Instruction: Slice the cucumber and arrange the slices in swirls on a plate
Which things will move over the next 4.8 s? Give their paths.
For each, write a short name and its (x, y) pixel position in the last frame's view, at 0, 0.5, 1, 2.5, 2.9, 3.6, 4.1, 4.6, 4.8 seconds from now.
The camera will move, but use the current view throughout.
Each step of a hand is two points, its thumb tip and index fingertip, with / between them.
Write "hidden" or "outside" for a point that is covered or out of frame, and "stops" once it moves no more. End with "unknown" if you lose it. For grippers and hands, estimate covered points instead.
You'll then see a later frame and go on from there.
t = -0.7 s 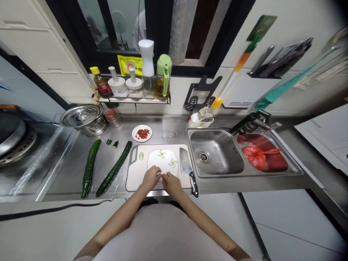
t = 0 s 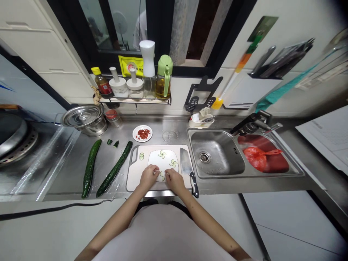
thin cucumber slice: (141, 158) (141, 158) (140, 158) (158, 147) (159, 148) (159, 153) (159, 154) (158, 157) (159, 158)
left hand: (158, 171)/(158, 171) (142, 164)/(143, 164) (142, 158)/(139, 158) (158, 150)/(156, 147) (158, 150)/(157, 148) (157, 152)/(159, 151) (158, 156)/(159, 152) (157, 158)/(157, 152) (158, 159)/(157, 152)
right hand: (167, 174)/(165, 172) (169, 171)/(166, 170) (170, 169)/(167, 168) (160, 148)/(161, 150) (160, 148)/(161, 151) (160, 150)/(160, 153) (163, 154)/(162, 156) (162, 160)/(161, 162) (162, 160)/(161, 163)

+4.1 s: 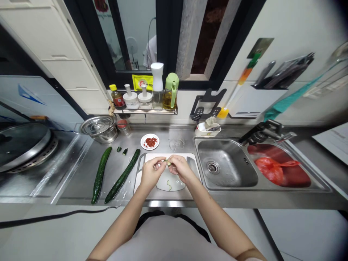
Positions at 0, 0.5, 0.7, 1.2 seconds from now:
left hand: (166, 163)/(166, 160) (165, 165)/(164, 159) (165, 167)/(164, 160) (166, 171)/(166, 164)
right hand: (170, 161)/(169, 163) (170, 167)/(168, 170) (169, 168)/(168, 170) (169, 171)/(169, 173)

